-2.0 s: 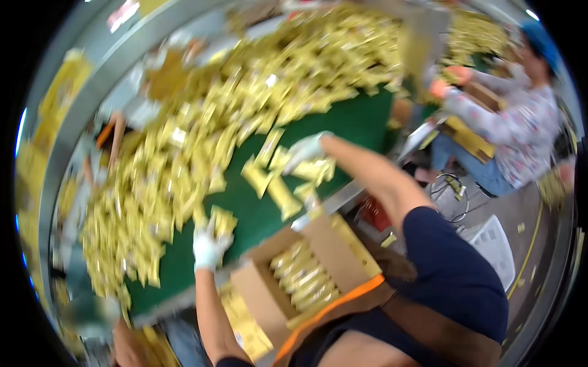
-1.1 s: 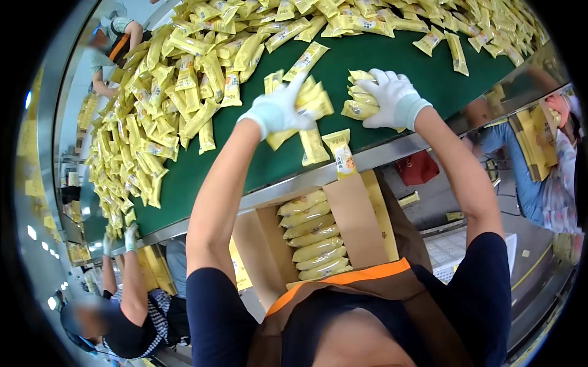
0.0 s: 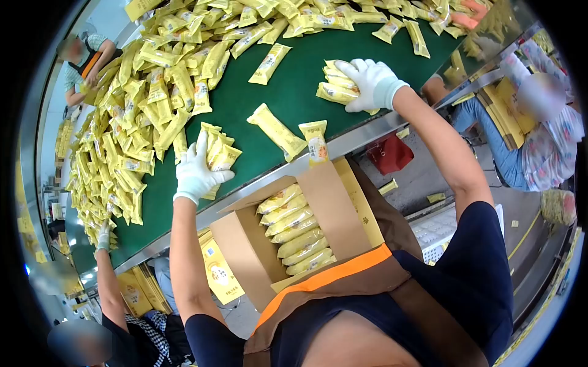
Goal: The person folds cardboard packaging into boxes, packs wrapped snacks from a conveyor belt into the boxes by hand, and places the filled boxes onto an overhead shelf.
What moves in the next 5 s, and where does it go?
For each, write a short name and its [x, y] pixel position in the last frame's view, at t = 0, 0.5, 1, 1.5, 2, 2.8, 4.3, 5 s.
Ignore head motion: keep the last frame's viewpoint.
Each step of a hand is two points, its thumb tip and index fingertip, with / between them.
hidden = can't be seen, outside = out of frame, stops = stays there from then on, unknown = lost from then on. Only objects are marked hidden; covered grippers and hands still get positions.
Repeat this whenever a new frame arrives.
bunch of yellow wrapped snacks: [217, 154] [170, 180] [266, 246] [285, 237] [294, 230] [285, 209] stops
bunch of yellow wrapped snacks: [342, 84] [270, 248] [294, 258] [309, 274] [307, 275] [306, 254] stops
bunch of yellow wrapped snacks: hidden hidden hidden hidden hidden hidden [239, 113] [229, 153]
left hand: [227, 175]/[202, 131] [179, 198]/[169, 162] [265, 299]/[259, 219] [280, 262]/[283, 218] [289, 246]/[293, 204] [290, 227]/[298, 207] [242, 129]/[228, 111] [225, 162]/[226, 140]
right hand: [353, 106]/[339, 62] [290, 242]/[253, 236] [301, 260]/[279, 242] [324, 274]/[302, 270] [332, 281]/[315, 277] [310, 173]/[301, 153] [339, 157]/[341, 126] [372, 143]/[368, 135]

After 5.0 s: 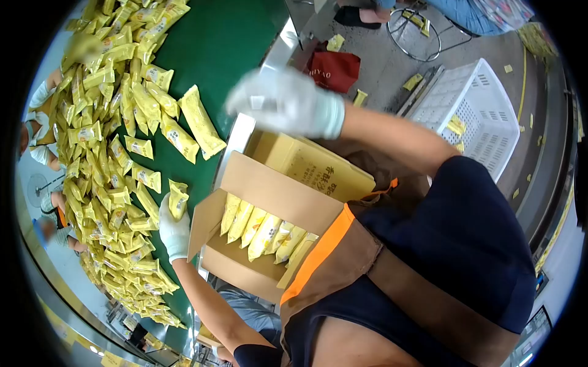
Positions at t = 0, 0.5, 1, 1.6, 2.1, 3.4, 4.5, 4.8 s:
bunch of yellow wrapped snacks: [177, 198] [172, 201] [175, 212] [179, 215] [147, 209] [172, 293] hidden hidden
bunch of yellow wrapped snacks: [201, 122] [201, 122] [196, 159] [182, 160] [171, 105] [269, 253] hidden hidden
left hand: [180, 208]/[168, 191] [182, 211]/[161, 201] [185, 222]/[165, 213] [193, 226]/[166, 218] [152, 207]/[134, 206] [162, 314]/[155, 279] [254, 247]/[235, 243] [258, 243]/[235, 244]
right hand: [242, 114]/[232, 110] [181, 120]/[168, 129] [202, 131]/[184, 142] [180, 158]/[178, 139] [155, 124]/[173, 96] [288, 259]/[261, 250] unknown

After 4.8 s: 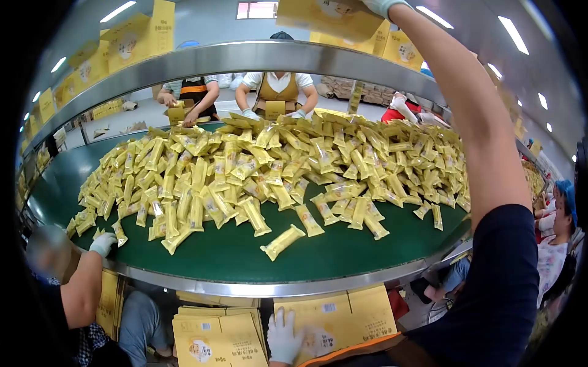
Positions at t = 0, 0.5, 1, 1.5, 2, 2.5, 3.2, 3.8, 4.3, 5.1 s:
yellow cardboard box: [331, 14] [360, 23] [360, 23] [360, 23] hidden hidden hidden hidden hidden hidden
yellow cardboard box: [335, 323] [332, 325] [343, 328] [354, 342] [358, 314] [375, 328] [364, 306] [340, 325] [345, 322] [336, 326]
left hand: [303, 330]/[290, 312] [303, 327]/[276, 310] [303, 328]/[287, 306] [301, 339]/[291, 322] [296, 336]/[332, 287] [394, 360]/[397, 337] [316, 342]/[313, 327] [323, 329]/[302, 299] [322, 320]/[303, 297] [251, 275]/[236, 258]
right hand: outside [335, 82]/[330, 69] [404, 315]/[417, 292] [419, 323]/[420, 318] [387, 337]/[392, 327] [410, 319]/[406, 313] [404, 348]/[400, 336] [373, 339]/[372, 318] [387, 282]/[383, 266] [239, 203]/[254, 192]

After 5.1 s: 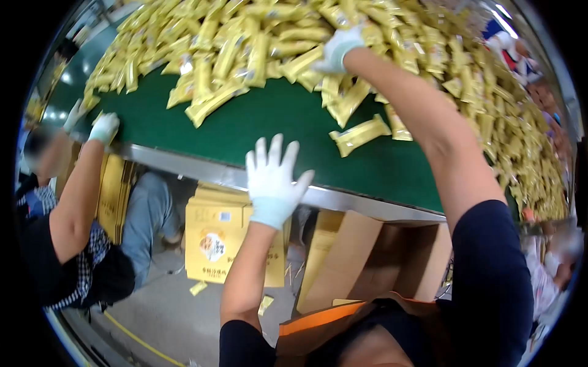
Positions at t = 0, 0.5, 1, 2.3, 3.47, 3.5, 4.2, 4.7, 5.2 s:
bunch of yellow wrapped snacks: hidden hidden hidden [320, 158] [365, 153] [379, 149] [405, 150] [417, 114] [438, 138]
bunch of yellow wrapped snacks: hidden hidden hidden [448, 174] [453, 170] [455, 173] [454, 161] [452, 187] [465, 189]
left hand: [307, 172]/[293, 143] [306, 171]/[291, 143] [333, 184]/[339, 155] [335, 164]/[324, 152] [372, 183]/[368, 134] [387, 178]/[381, 127] [397, 170]/[419, 136] [445, 122]/[422, 103] [443, 167]/[445, 114]
right hand: [313, 64]/[336, 56] [402, 68]/[409, 69] [421, 119]/[416, 95] [454, 183]/[455, 158] [458, 174]/[462, 157] [457, 179]/[464, 161] [458, 177]/[453, 143] [452, 206]/[457, 176] [464, 205]/[475, 177]

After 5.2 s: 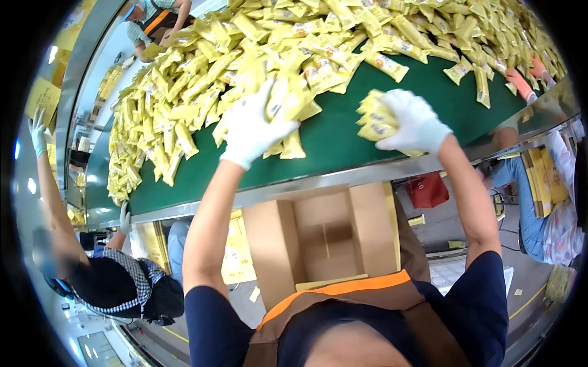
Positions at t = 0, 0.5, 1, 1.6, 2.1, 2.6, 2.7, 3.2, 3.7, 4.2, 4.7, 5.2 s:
bunch of yellow wrapped snacks: [287, 103] [231, 170] [225, 184] [310, 235] [326, 223] [309, 216] stops
bunch of yellow wrapped snacks: [384, 121] [397, 136] [308, 233] [305, 275] [313, 281] [317, 260] stops
bunch of yellow wrapped snacks: hidden hidden hidden hidden hidden hidden [260, 134] [272, 171] [285, 172] [263, 160] [267, 172] [257, 158]
bunch of yellow wrapped snacks: hidden hidden hidden hidden hidden hidden hidden hidden hidden [321, 88] [348, 122] [310, 133]
left hand: [297, 127]/[271, 81] [241, 193]/[209, 156] [237, 231]/[196, 156] [292, 259]/[311, 211] [320, 247]/[331, 204] [267, 199]/[278, 167] [268, 135]/[255, 113] [248, 176]/[254, 148] [274, 195]/[277, 159] [262, 175]/[252, 151] [260, 191]/[257, 162] [253, 178]/[250, 144]
right hand: [384, 141]/[383, 101] [402, 165]/[394, 109] [318, 242]/[292, 223] [310, 282]/[293, 269] [326, 293]/[326, 285] [257, 96]/[257, 95] [255, 77]/[258, 63] [306, 98]/[292, 76] [300, 136]/[290, 117] [317, 99]/[327, 82] [340, 130]/[358, 115] [320, 157]/[311, 117]

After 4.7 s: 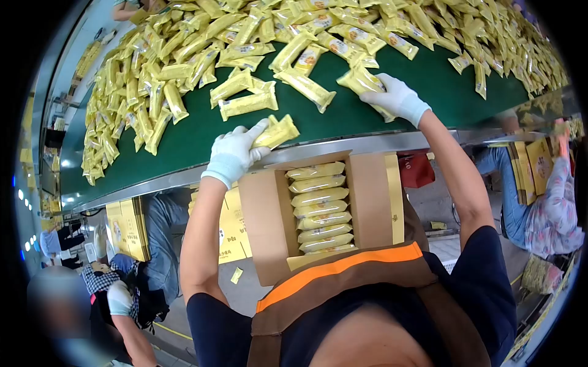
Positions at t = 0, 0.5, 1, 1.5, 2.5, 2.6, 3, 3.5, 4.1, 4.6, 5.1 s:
bunch of yellow wrapped snacks: [275, 134] [264, 119] [262, 121] [254, 101] [195, 130] [182, 155] [255, 192] [334, 221] [342, 205] [331, 188] [331, 188]
bunch of yellow wrapped snacks: [366, 90] [330, 96] [306, 75] [324, 97] [371, 81] [362, 113] [309, 235] [328, 257] [328, 257] [332, 235] [332, 235]
left hand: [267, 155]/[264, 123] [258, 142]/[256, 104] [256, 146]/[252, 100] [251, 130]/[243, 85] [193, 133]/[193, 116] [145, 183]/[182, 123] [269, 234]/[267, 161] [329, 242]/[344, 192] [332, 214]/[354, 179] [331, 198]/[355, 172] [271, 101]/[275, 77]
right hand: [360, 96]/[373, 85] [337, 121]/[330, 79] [311, 87]/[295, 59] [331, 117]/[321, 81] [402, 64]/[361, 65] [391, 152]/[344, 111] [317, 243]/[290, 232] [322, 258]/[313, 243] [345, 262]/[328, 254] [380, 70]/[368, 49] [339, 75]/[321, 49]

